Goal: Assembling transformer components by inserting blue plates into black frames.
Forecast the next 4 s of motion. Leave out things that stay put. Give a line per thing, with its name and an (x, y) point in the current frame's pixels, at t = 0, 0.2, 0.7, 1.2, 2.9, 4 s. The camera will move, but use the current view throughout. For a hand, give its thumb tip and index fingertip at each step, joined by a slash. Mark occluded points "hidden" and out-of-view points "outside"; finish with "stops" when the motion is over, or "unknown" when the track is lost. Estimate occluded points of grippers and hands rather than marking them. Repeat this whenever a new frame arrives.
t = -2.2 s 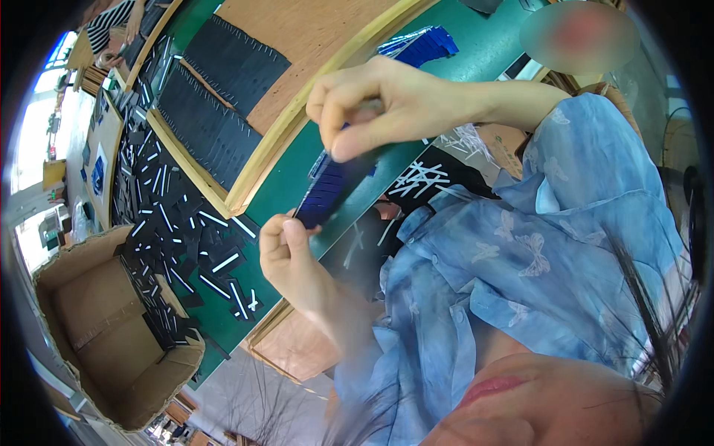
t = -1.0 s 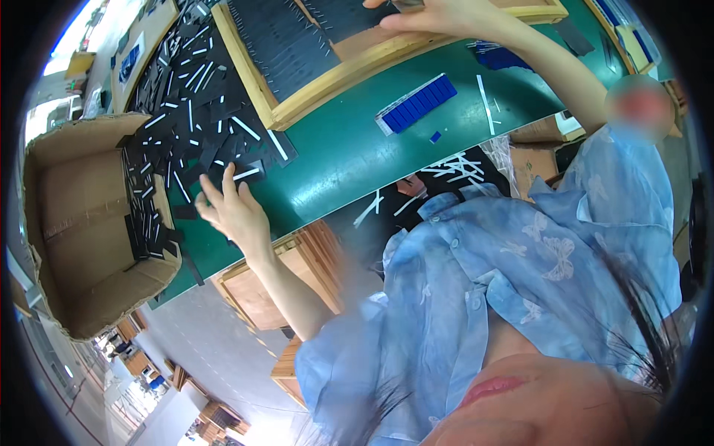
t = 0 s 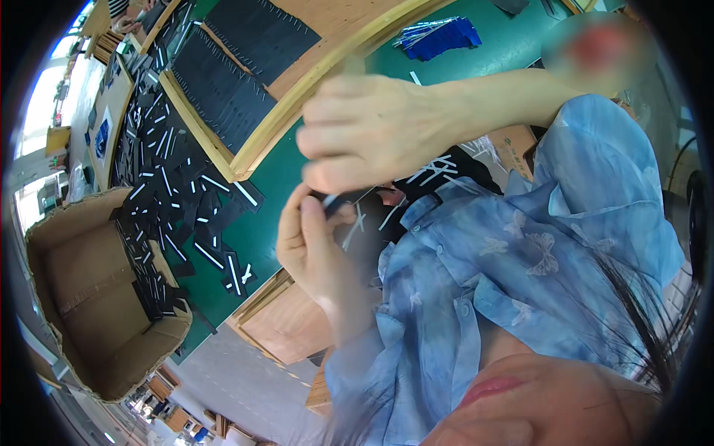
small metal blade tool: (354, 67) (360, 58) (410, 115) (422, 108) (405, 127) (390, 99)
black rectangular frame: (332, 202) (337, 183) (296, 191) (297, 184) (363, 156) (358, 161)
blue ribbed plate: (355, 124) (355, 124) (355, 124) (357, 127) (348, 168) (344, 171)
left hand: (300, 199)/(307, 178) (307, 192)/(313, 173) (263, 226)/(263, 209) (252, 234)/(270, 200) unknown
right hand: (354, 185)/(335, 172) (361, 176)/(355, 169) (403, 126)/(384, 121) (401, 105)/(383, 102) (388, 162)/(363, 143) (368, 151)/(374, 138)

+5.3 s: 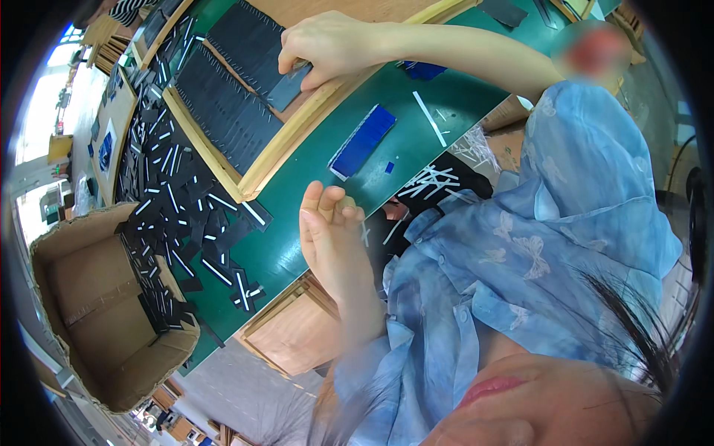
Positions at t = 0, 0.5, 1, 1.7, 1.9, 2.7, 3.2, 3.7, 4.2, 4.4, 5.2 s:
small metal blade tool: (299, 66) (300, 63) (306, 155) (403, 139) (413, 134) (418, 142) (423, 123) (410, 196) (411, 115) (413, 116) (435, 156)
black rectangular frame: hidden (262, 235) (278, 223) (294, 223) (299, 219) (341, 186) (318, 196) (359, 221) (328, 226) (319, 218) (356, 188)
blue ribbed plate: (364, 142) (364, 142) (364, 142) (364, 142) (364, 142) (359, 185) (369, 161) (371, 139) (367, 143) (367, 143) (375, 192)
left hand: (298, 213)/(319, 183) (271, 216)/(249, 226) (293, 252)/(275, 242) (265, 255)/(262, 231) (272, 253)/(269, 233) (278, 241)/(317, 191) (287, 233)/(299, 210) (380, 214)/(350, 188) (294, 257)/(293, 239) (290, 249)/(288, 232) (282, 250)/(324, 197)
right hand: (309, 81)/(292, 68) (304, 83)/(294, 69) (292, 185)/(282, 163) (411, 210)/(404, 206) (407, 148)/(391, 143) (398, 157)/(380, 148) (406, 147)/(377, 130) (393, 216)/(388, 197) (403, 124)/(382, 109) (406, 121)/(383, 108) (413, 166)/(394, 155)

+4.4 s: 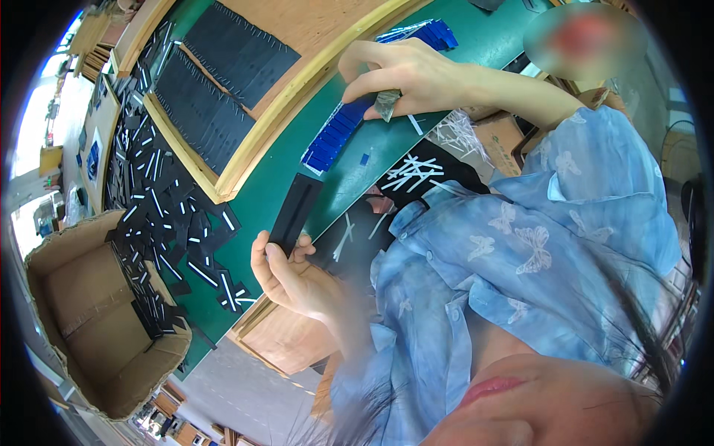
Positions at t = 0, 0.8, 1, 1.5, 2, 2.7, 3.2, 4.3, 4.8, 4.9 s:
small metal blade tool: (386, 105) (407, 144) (402, 146) (406, 145) (394, 147) (387, 156) (377, 147) (381, 121) (394, 134) (393, 135)
black rectangular frame: (295, 215) (326, 182) (325, 183) (326, 182) (337, 184) (334, 188) (331, 190) (329, 183) (354, 186) (353, 185)
blue ribbed plate: (338, 135) (341, 185) (338, 186) (340, 185) (346, 182) (338, 187) (334, 189) (329, 181) (354, 185) (353, 184)
left hand: (267, 247)/(265, 231) (256, 250)/(297, 193) (256, 250)/(297, 193) (262, 245)/(300, 191) (304, 206)/(306, 191) (291, 208)/(302, 189) (287, 213)/(298, 194) (286, 206)/(299, 186) (303, 196)/(305, 162) (305, 199)/(299, 145)
right hand: (380, 110)/(354, 99) (385, 156)/(361, 145) (385, 158)/(359, 148) (389, 160)/(369, 147) (379, 171)/(359, 154) (373, 180)/(358, 161) (369, 180)/(346, 156) (365, 179)/(327, 155) (371, 205)/(323, 180) (371, 207)/(321, 182)

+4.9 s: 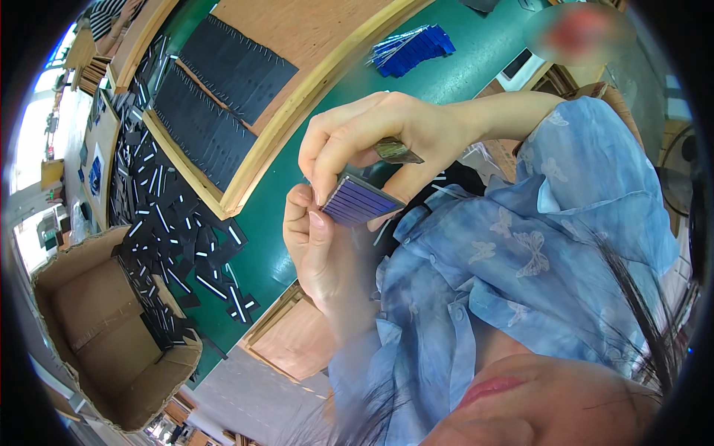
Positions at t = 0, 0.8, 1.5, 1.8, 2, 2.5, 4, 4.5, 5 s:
small metal blade tool: (396, 151) (271, 80) (267, 62) (290, 98) (308, 121) (336, 236) (364, 126) (376, 120) (387, 131)
black rectangular frame: (358, 201) (260, 104) hidden hidden hidden hidden hidden hidden hidden
black rectangular frame: hidden hidden hidden (231, 270) (228, 268) (288, 274) (305, 207) (277, 221) (281, 217)
left hand: (311, 216)/(302, 160) (311, 210)/(309, 173) (245, 259)/(224, 244) (238, 263)/(223, 256) (236, 264)/(221, 263) (296, 266)/(278, 230) (270, 236)/(275, 215) (256, 257)/(254, 240) (249, 265)/(259, 234)
right hand: (377, 222)/(326, 201) (287, 91)/(267, 75) (277, 88)/(264, 71) (292, 121)/(280, 106) (308, 150)/(293, 134) (337, 283)/(292, 262) (378, 210)/(374, 202) (376, 127)/(347, 120) (370, 126)/(344, 122)

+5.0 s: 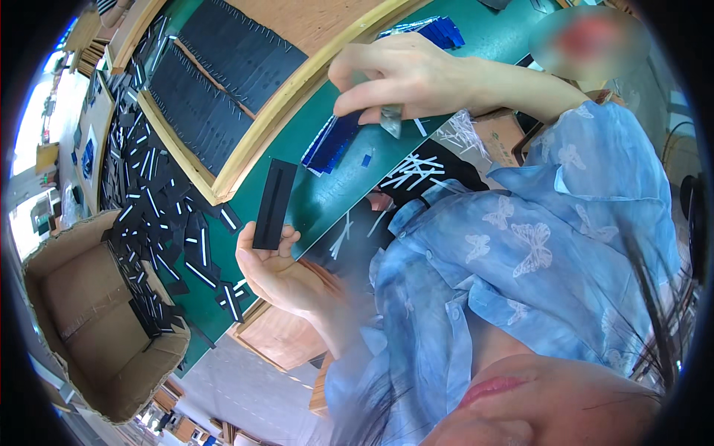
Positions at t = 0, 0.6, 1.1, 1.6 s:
small metal blade tool: (390, 120) (397, 144) stops
black rectangular frame: (274, 204) (312, 174) (315, 173) (318, 172)
blue ribbed plate: (336, 140) (328, 182) (332, 179) (335, 178)
left hand: (239, 254)/(251, 222) (246, 237)/(287, 187) stops
right hand: (373, 115)/(346, 108) (372, 158)/(351, 145) (378, 154)/(359, 140) (379, 155)/(360, 141)

